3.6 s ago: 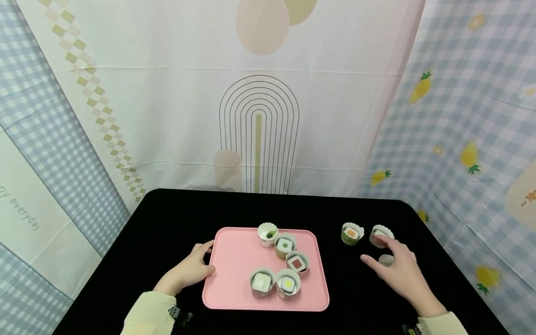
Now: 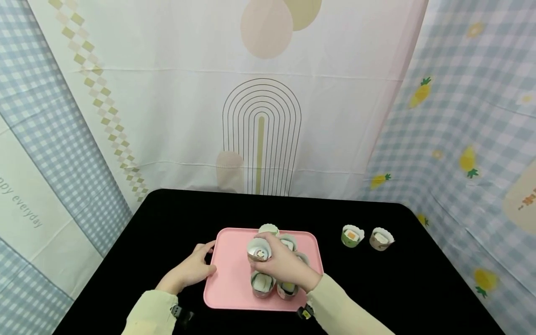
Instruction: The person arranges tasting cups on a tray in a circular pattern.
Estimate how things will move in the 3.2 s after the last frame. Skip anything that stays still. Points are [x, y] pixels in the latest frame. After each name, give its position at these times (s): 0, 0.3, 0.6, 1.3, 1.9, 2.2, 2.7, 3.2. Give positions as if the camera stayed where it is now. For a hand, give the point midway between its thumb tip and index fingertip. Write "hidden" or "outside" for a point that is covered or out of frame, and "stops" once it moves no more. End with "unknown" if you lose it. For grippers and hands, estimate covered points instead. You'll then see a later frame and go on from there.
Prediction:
paper cup with smiley-face piece: [259, 250] [256, 253] [252, 259] [248, 266] [246, 269] stops
right hand: [254, 249] [251, 253] [248, 261] [244, 262] [242, 264] [242, 266] [245, 263] [277, 247]

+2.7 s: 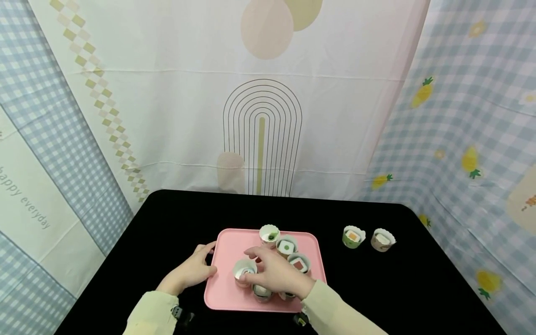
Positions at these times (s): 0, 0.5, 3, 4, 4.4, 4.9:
right hand: [245, 264] [278, 248] [382, 239] [377, 241] [378, 242] [381, 237]

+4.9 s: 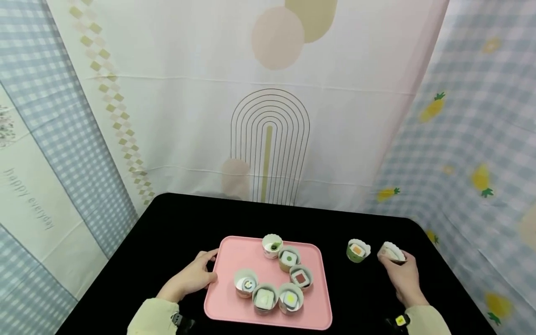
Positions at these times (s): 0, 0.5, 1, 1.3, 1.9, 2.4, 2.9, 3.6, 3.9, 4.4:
brown paper cup with plain white piece: [391, 253] [374, 238] [323, 240] [296, 244] [259, 249] [248, 249] [244, 252] [246, 259] stops
right hand: [386, 252] [373, 236] [320, 237] [293, 242] [257, 250] [246, 248] [244, 251] [244, 252] [247, 252] [282, 236]

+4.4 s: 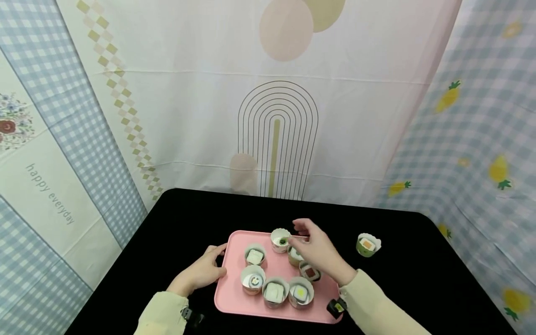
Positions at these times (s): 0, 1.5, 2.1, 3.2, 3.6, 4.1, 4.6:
green paper cup with orange-topped piece: [368, 245] [368, 245] [368, 244] [356, 235] [320, 228] [284, 232] [263, 228]
right hand: [291, 231] [371, 232] [365, 241] [355, 231] [318, 225] [281, 230] [262, 228]

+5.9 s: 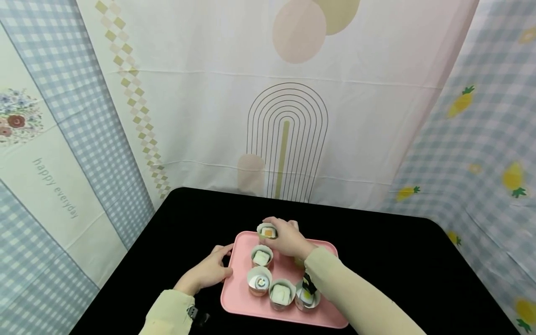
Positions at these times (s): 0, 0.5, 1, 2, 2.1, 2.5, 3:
green paper cup with orange-topped piece: [267, 233] [267, 240] [271, 242] stops
left hand: [235, 258] [235, 258] [235, 259] [250, 256] [255, 255] [260, 258] unknown
right hand: [264, 230] [268, 234] [276, 236] [320, 253] [317, 256] [312, 259] unknown

